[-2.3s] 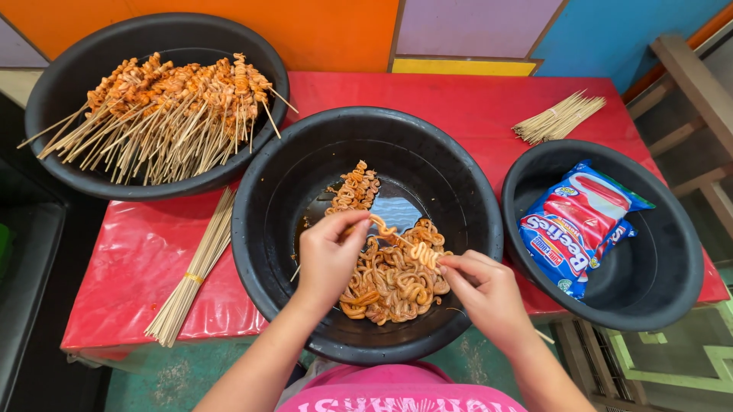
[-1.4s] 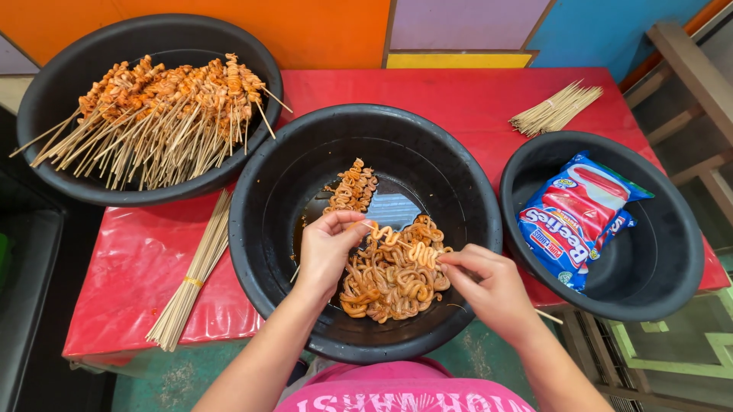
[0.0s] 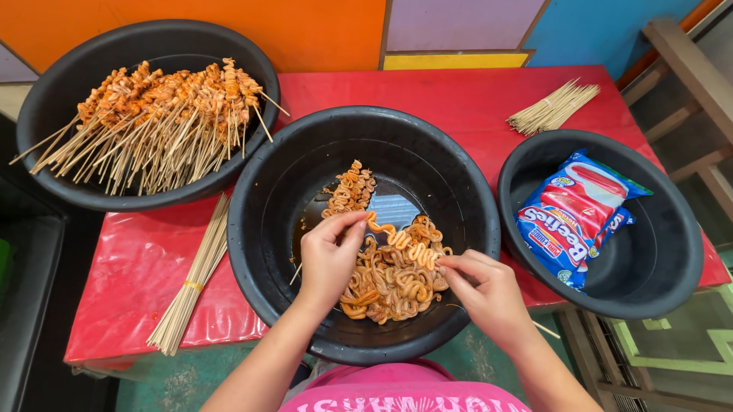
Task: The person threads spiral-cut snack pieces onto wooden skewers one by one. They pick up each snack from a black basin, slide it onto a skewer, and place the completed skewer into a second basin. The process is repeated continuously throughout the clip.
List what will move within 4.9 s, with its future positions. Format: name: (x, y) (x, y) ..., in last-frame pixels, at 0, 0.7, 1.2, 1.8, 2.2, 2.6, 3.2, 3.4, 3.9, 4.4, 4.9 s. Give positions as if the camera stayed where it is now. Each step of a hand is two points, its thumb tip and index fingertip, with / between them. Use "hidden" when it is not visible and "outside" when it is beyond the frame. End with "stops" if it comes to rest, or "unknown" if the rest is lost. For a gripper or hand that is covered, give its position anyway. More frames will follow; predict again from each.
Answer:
skewer threaded with spiral snack: (412, 246) (416, 248) (414, 245) (411, 243) (415, 246) (411, 242) (409, 241) (411, 248) (410, 241) (405, 245) (398, 239)
left hand: (363, 224)/(364, 213) (362, 228)/(373, 224) (369, 223)/(370, 214) (375, 234)/(382, 212) (362, 231)/(374, 225) (368, 221)/(367, 213) (361, 222)/(365, 202) (372, 230)/(385, 219) (377, 230)/(381, 228) (365, 227)/(378, 221) (370, 215)/(374, 217)
right hand: (445, 270)/(441, 261) (458, 270)/(452, 266) (451, 272)/(446, 264) (443, 270)/(440, 263) (459, 270)/(454, 265) (454, 269)/(449, 263) (449, 274)/(443, 266) (453, 274)/(441, 268) (446, 276)/(433, 278) (441, 278)/(429, 274) (429, 272)/(423, 265)

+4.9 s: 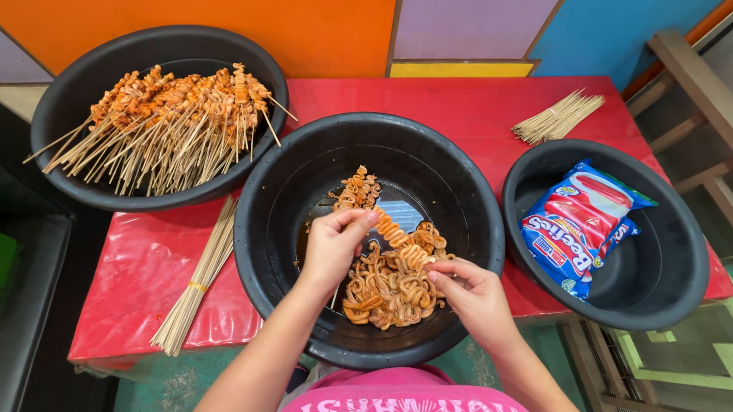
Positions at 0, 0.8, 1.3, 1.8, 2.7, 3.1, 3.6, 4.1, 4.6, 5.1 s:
skewer threaded with spiral snack: (403, 243) (374, 217) (367, 213) (350, 211) (360, 218) (368, 197) (368, 197) hidden hidden hidden
small bunch of snack-filled skewers: (355, 196) (355, 196) (355, 196) (355, 196) (355, 196) (355, 196) (372, 200) (363, 200) (385, 218) (379, 194)
left hand: (376, 218)/(380, 220) (385, 233)/(384, 242) (366, 211)/(370, 217) (332, 191)/(333, 198) (314, 228)/(318, 213) (381, 225)/(385, 221) (365, 249)/(320, 221) (327, 243)/(317, 236) (360, 247)/(352, 255) (359, 234)/(356, 244)
right hand: (434, 277)/(427, 269) (418, 271)/(412, 270) (414, 269)/(409, 267) (398, 264)/(394, 263) (363, 240)/(363, 232) (444, 221)/(441, 209) (470, 231)/(465, 222) (446, 260)/(441, 250) (466, 263)/(462, 255) (482, 301)/(481, 292)

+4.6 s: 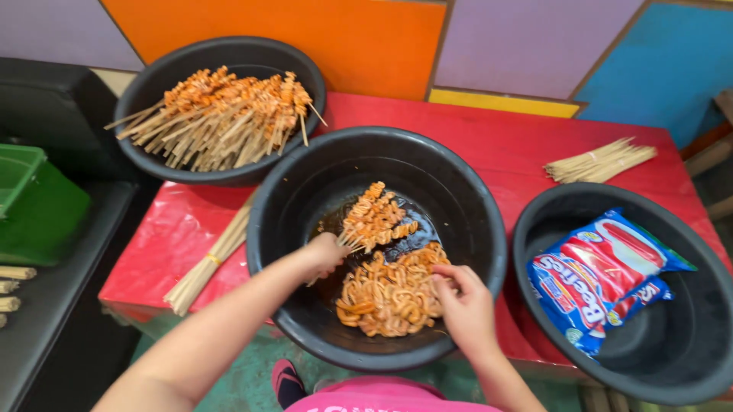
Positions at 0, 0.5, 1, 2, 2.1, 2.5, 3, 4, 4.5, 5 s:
small bunch of snack-filled skewers: (369, 223) (340, 193) (226, 127) hidden hidden hidden hidden hidden hidden hidden
bundle of long skewers with yellow band: (218, 254) (218, 254) (218, 254) (218, 254) (218, 254) (225, 241) (190, 257) (165, 246) (180, 239) (206, 243)
handful of loose bare skewers: hidden hidden hidden hidden hidden hidden hidden (240, 219) (257, 206) (297, 237)
left hand: (351, 250)/(343, 256) (344, 235)/(341, 243) (248, 155)/(247, 161) (206, 213)/(200, 199) (224, 228)/(217, 213) (237, 244)/(235, 237) (209, 254)/(223, 247) (199, 228)/(212, 223) (210, 232)/(207, 234) (224, 246)/(220, 246)
right hand: (436, 279)/(434, 271) (456, 324)/(457, 316) (430, 347)/(433, 340) (245, 266)/(247, 257) (221, 263)/(222, 252) (211, 266)/(211, 257) (230, 253)/(236, 255) (218, 221)/(218, 218) (262, 189)/(254, 193) (307, 197)/(299, 200)

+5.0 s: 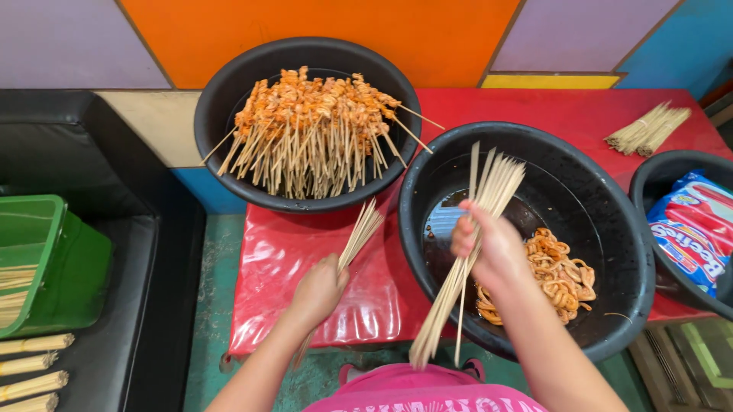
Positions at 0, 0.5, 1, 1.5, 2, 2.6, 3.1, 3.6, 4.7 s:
bundle of long skewers with yellow band: (339, 269) (359, 257) (388, 270) stops
handful of loose bare skewers: (470, 246) (548, 251) (623, 246) (630, 237) (605, 237) (573, 233) (570, 237) (578, 234) (600, 274)
loose spiral snack piece: hidden hidden hidden hidden (534, 228) (543, 259) (539, 254) (535, 247) (531, 225)
left hand: (345, 269)/(335, 270) (362, 248)/(345, 234) (476, 224)/(474, 217) (459, 235)/(457, 234) (532, 234)/(527, 233) (531, 241)/(538, 247) (534, 250)/(543, 257) (513, 223)/(517, 236) (526, 227)/(524, 222)
right hand: (473, 204)/(464, 208) (527, 256)/(513, 256) (604, 262)/(587, 244) (612, 256)/(598, 253) (590, 254)/(577, 249) (574, 263)/(583, 246) (575, 266)/(574, 255) (577, 263)/(572, 260) (596, 301)/(579, 286)

